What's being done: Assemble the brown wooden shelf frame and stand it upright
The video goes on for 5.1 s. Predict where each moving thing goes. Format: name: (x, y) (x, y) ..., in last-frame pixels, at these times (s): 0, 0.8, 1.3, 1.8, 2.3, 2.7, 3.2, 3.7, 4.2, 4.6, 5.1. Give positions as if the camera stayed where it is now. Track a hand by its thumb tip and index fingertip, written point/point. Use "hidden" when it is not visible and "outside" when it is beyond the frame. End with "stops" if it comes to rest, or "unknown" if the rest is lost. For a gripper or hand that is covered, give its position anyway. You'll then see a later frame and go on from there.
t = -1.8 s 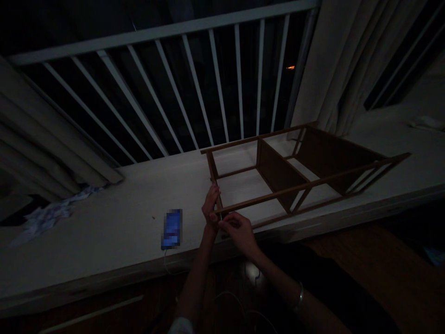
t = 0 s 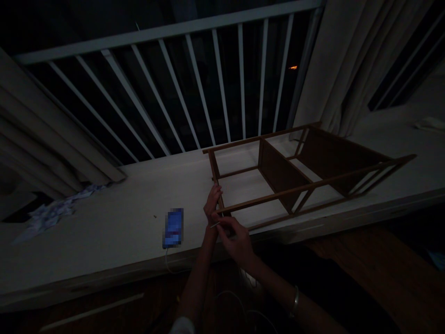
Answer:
brown wooden shelf frame: (287, 178) (288, 178) (287, 177) (286, 178) (286, 177) (287, 176) (288, 178) (288, 179) (298, 173) stops
small metal hex key: (216, 225) (215, 223) (212, 222) (210, 219) (217, 215) hidden hidden hidden (244, 210) (250, 211) (249, 213)
left hand: (215, 211)/(223, 192) (215, 212)/(223, 191) (216, 213)/(224, 192) (216, 217)/(224, 192) (216, 212)/(223, 191) (214, 216)/(223, 192) (214, 218)/(223, 193) (215, 219)/(224, 193) (236, 212)/(239, 187) (242, 208)/(244, 185) (241, 208)/(246, 191)
right hand: (221, 228)/(217, 222) (220, 227)/(219, 223) (218, 225)/(220, 224) (218, 223)/(219, 224) (221, 219)/(223, 223) (223, 216)/(224, 222) (226, 216)/(225, 222) (228, 217)/(228, 224) (248, 209)/(247, 217) (255, 206)/(253, 215) (255, 206)/(253, 215)

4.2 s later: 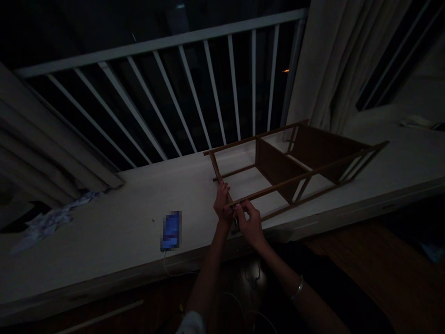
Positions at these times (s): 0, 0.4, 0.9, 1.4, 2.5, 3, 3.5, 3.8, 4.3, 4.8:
left hand: (227, 211)/(230, 188) (233, 207)/(235, 186) (232, 207)/(237, 191) (232, 208)/(236, 186) (233, 207)/(236, 186) (232, 206)/(237, 187) (234, 204)/(237, 188) (233, 206)/(237, 189) (233, 203)/(237, 189) (234, 201)/(237, 189)
right hand: (238, 207)/(237, 215) (244, 204)/(242, 212) (244, 204)/(242, 213) (243, 205)/(240, 204) (242, 205)/(243, 208) (240, 206)/(237, 204) (239, 207)/(237, 204) (241, 209)/(237, 205) (243, 214)/(231, 207) (238, 213)/(234, 208)

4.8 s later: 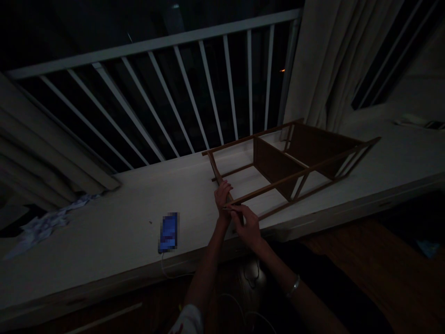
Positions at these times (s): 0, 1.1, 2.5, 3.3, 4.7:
small metal hex key: (227, 209) (227, 215) (236, 213) (238, 211) (238, 209)
right hand: (233, 214)/(230, 209) (231, 210)/(236, 209) (237, 213)/(238, 207) (238, 211)/(245, 207) (241, 209)/(248, 207)

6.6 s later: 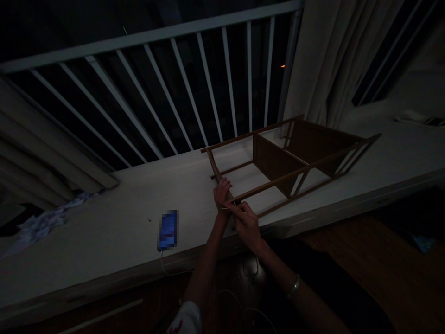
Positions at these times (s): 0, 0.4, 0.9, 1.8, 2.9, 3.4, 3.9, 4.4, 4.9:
small metal hex key: (226, 206) (225, 210) (224, 210) (229, 213) (234, 211) (235, 211) (237, 209) (239, 207) (243, 203)
left hand: (230, 195)/(233, 187) (230, 195)/(233, 187) (230, 195)/(233, 187) (229, 201)/(233, 187) (229, 206)/(233, 188) stops
right hand: (237, 214)/(227, 204) (231, 212)/(227, 207) (231, 210)/(237, 207) (231, 212)/(238, 207) (235, 216)/(235, 210) (238, 214)/(238, 211) (239, 212)/(239, 215) (244, 207)/(246, 209) (245, 204)/(249, 201)

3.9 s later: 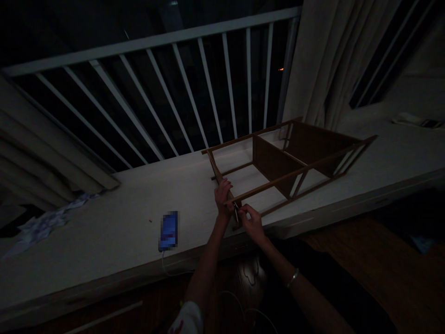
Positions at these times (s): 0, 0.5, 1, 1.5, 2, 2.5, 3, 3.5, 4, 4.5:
small metal hex key: (238, 209) (240, 206) (243, 202) (241, 203) (237, 205) (233, 202) (233, 203) (234, 202) (233, 205) (229, 205)
right hand: (240, 211)/(240, 215) (245, 207)/(247, 208) (246, 203)/(249, 200) (244, 202)/(247, 203) (240, 206)/(237, 204) (239, 209)/(233, 202) (238, 208)/(234, 202) (239, 208)/(234, 202) (234, 207)/(237, 204) (234, 208)/(238, 206)

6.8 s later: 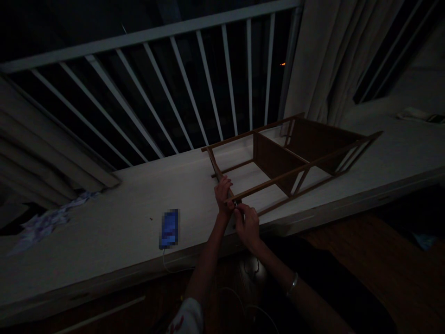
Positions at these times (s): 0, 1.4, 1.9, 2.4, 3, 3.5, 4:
right hand: (238, 211)/(235, 208) (242, 206)/(248, 209) (243, 205)/(249, 203) (242, 204)/(246, 203) (243, 204)/(241, 200) (239, 208)/(232, 201) (237, 205)/(233, 203)

